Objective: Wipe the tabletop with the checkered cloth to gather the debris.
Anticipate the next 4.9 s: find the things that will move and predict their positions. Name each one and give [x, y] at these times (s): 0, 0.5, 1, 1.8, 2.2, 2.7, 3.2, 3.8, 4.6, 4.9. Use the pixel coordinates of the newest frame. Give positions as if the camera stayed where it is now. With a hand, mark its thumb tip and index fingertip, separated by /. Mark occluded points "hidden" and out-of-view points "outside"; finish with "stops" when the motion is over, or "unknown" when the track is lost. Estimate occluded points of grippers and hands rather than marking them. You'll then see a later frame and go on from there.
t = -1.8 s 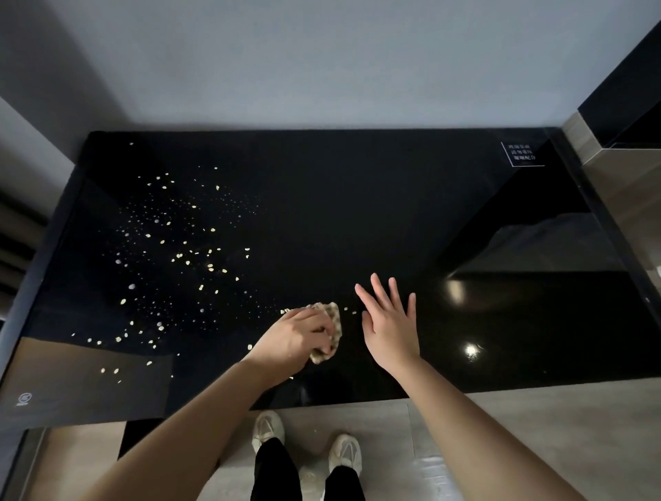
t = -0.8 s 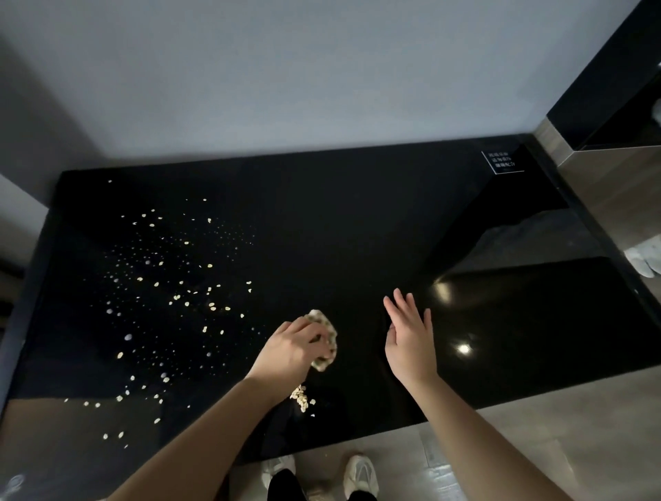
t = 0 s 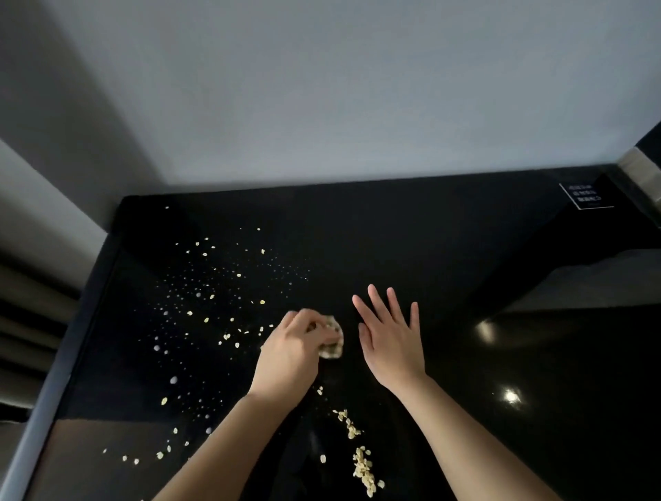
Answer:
checkered cloth: [328, 337] [322, 268] [295, 236] [297, 188] [255, 190] [276, 231] [292, 198] [235, 182] [159, 191] [203, 212]
oat flake debris: [232, 341] [227, 340] [267, 353] [202, 246] [202, 246] [201, 225] [180, 180] [180, 180] [180, 180] [184, 247]
left hand: [313, 341]/[332, 339] [310, 267]/[322, 253] [280, 237]/[292, 223] [284, 192]/[293, 178] [245, 193]/[250, 185] [263, 232]/[277, 225] [280, 199]/[294, 187] [224, 186]/[232, 172] [151, 194]/[156, 185] [193, 219]/[205, 206]
right hand: [361, 322]/[358, 292] [347, 282]/[349, 258] [338, 270]/[342, 244] [312, 211]/[315, 191] [312, 203]/[317, 185] [304, 213]/[310, 193] [314, 212]/[328, 193] [266, 206]/[281, 187] stops

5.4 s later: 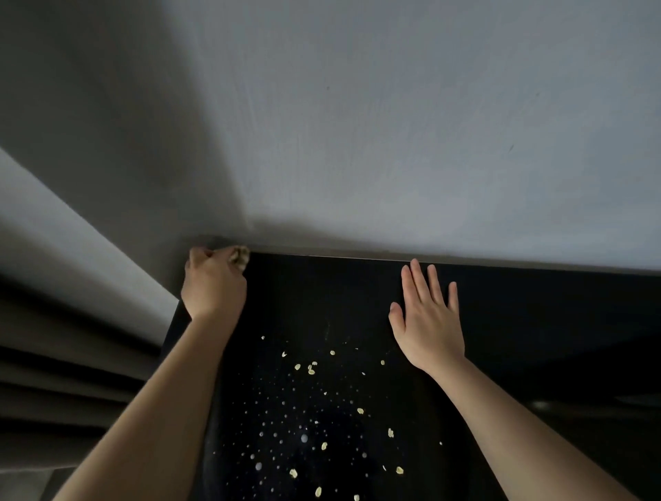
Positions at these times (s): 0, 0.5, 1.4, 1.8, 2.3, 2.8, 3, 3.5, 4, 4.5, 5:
checkered cloth: [239, 257] [361, 305] [382, 339] [379, 332] [319, 287] [337, 370] [254, 294] [308, 408] [228, 364] [304, 327] [403, 458]
oat flake debris: [325, 429] [330, 437] [356, 490] [353, 495] [353, 497] [356, 497] [353, 485] outside outside outside outside
left hand: [228, 265]/[234, 249] [348, 305]/[361, 289] [363, 340]/[383, 333] [361, 335]/[381, 320] [299, 295]/[313, 276] [321, 371]/[341, 349] [237, 298]/[247, 276] [289, 411]/[310, 386] [218, 376]/[228, 346] [288, 329]/[298, 305] [381, 453]/[411, 433]
right hand: [395, 300]/[408, 265] [400, 303]/[406, 268] [426, 334]/[436, 301] [425, 344]/[433, 306] [418, 361]/[426, 321] [410, 363]/[419, 324] [396, 361]/[403, 322] [394, 367]/[400, 330] [389, 372]/[394, 331] [452, 371]/[451, 329] [483, 416]/[480, 370]

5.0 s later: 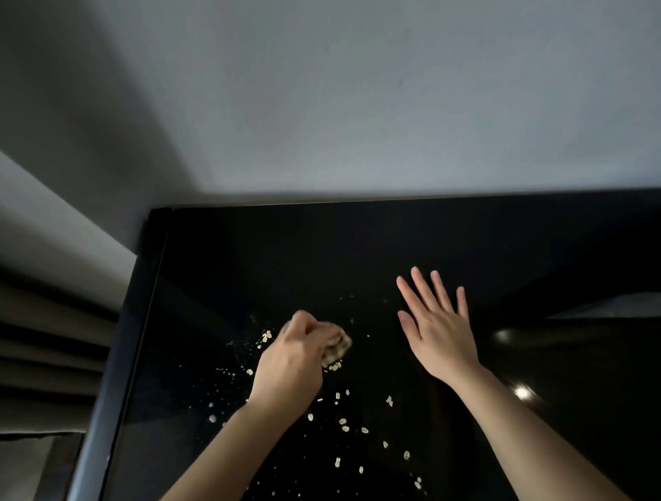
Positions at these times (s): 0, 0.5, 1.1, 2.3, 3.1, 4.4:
checkered cloth: [335, 346] [386, 329] [404, 369] outside outside outside
oat flake debris: [339, 413] [347, 429] [398, 456] [341, 452] [339, 452] outside
left hand: [317, 345]/[339, 327] [368, 340]/[391, 322] [387, 374]/[415, 357] outside outside outside
right hand: [403, 313]/[403, 281] [438, 340]/[437, 306] [455, 380]/[444, 342] [542, 468]/[533, 418] outside/[556, 489] outside

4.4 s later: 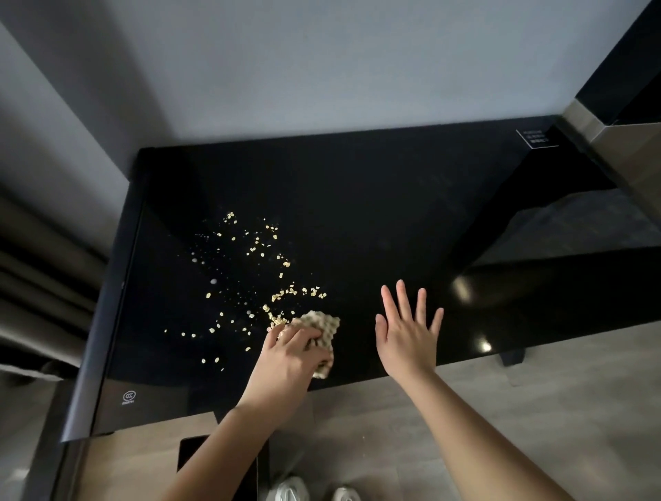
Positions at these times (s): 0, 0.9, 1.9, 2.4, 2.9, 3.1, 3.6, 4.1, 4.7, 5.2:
checkered cloth: [319, 339] [280, 293] [280, 222] [265, 239] [228, 186] [240, 202] [190, 202] [224, 250] [202, 250] [225, 213]
oat flake debris: [271, 300] [256, 263] [260, 316] [259, 319] [251, 306] [252, 307] [253, 306] [255, 310] [256, 312] [258, 314]
left hand: [310, 362]/[327, 360] [266, 317]/[288, 306] [267, 229]/[284, 219] [254, 258]/[269, 242] [216, 186]/[224, 177] [230, 201]/[238, 194] [181, 199]/[189, 193] [218, 255]/[226, 244] [198, 252]/[203, 244] [216, 213]/[225, 204]
right hand: [380, 314]/[388, 286] [378, 314]/[387, 285] [317, 247]/[328, 227] [314, 243]/[325, 224] [274, 216]/[289, 198] [274, 217]/[289, 199] [274, 215]/[288, 197] [278, 221]/[289, 198] [276, 219]/[288, 196] [274, 233]/[282, 213]

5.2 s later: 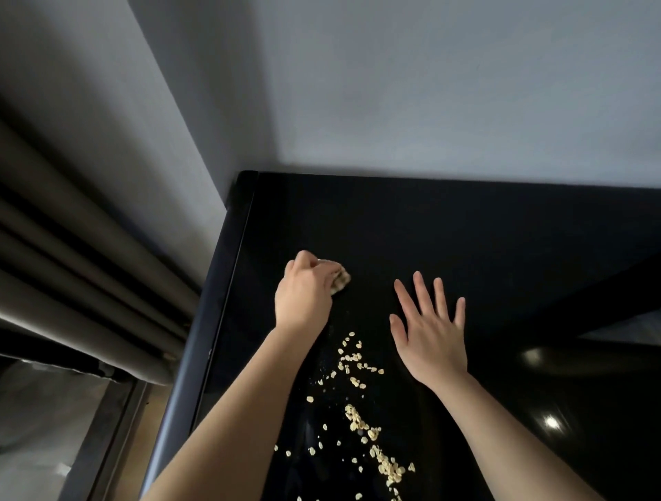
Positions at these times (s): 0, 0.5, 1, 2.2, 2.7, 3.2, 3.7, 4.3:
checkered cloth: [337, 277] [360, 384] [382, 349] outside [369, 470] [305, 312] [344, 439] [238, 362]
oat flake debris: [362, 424] [373, 441] [376, 445] [332, 441] [338, 482] [320, 445] [338, 480] [326, 478]
left hand: [326, 276]/[337, 265] [350, 390]/[372, 383] [369, 363]/[396, 351] outside [349, 468]/[378, 472] [294, 314]/[303, 295] [335, 438]/[353, 415] [225, 375]/[243, 348]
right hand: [394, 315]/[401, 283] [395, 334]/[400, 299] [426, 366]/[423, 329] [478, 443]/[469, 392] [414, 432]/[419, 385] [377, 373]/[385, 335] [382, 389]/[381, 344] [380, 400]/[380, 356]

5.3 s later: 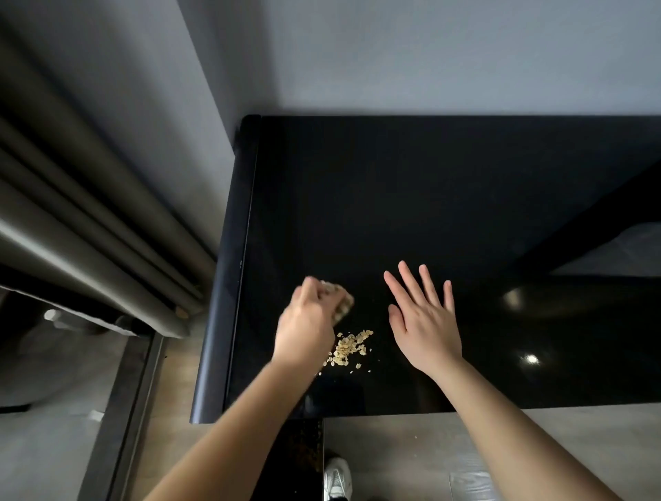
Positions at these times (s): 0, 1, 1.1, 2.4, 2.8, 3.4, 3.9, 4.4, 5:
checkered cloth: [338, 301] [355, 329] [327, 315] [248, 273] [232, 195] [249, 140] [239, 198] [227, 304] [227, 368]
oat flake debris: [349, 347] [349, 364] [340, 367] stops
left hand: [324, 313]/[343, 290] [337, 329]/[357, 318] [312, 315]/[327, 301] [231, 273]/[244, 254] [216, 197]/[228, 182] [238, 149]/[250, 139] [227, 210]/[245, 200] [217, 336]/[238, 315] [213, 424]/[240, 395]
right hand: [393, 307]/[389, 274] [417, 319]/[425, 282] [415, 321]/[422, 285] [344, 294]/[348, 259] [305, 236]/[314, 214] [280, 154]/[285, 135] [272, 185]/[281, 163] [314, 268]/[322, 238] [350, 317]/[352, 283]

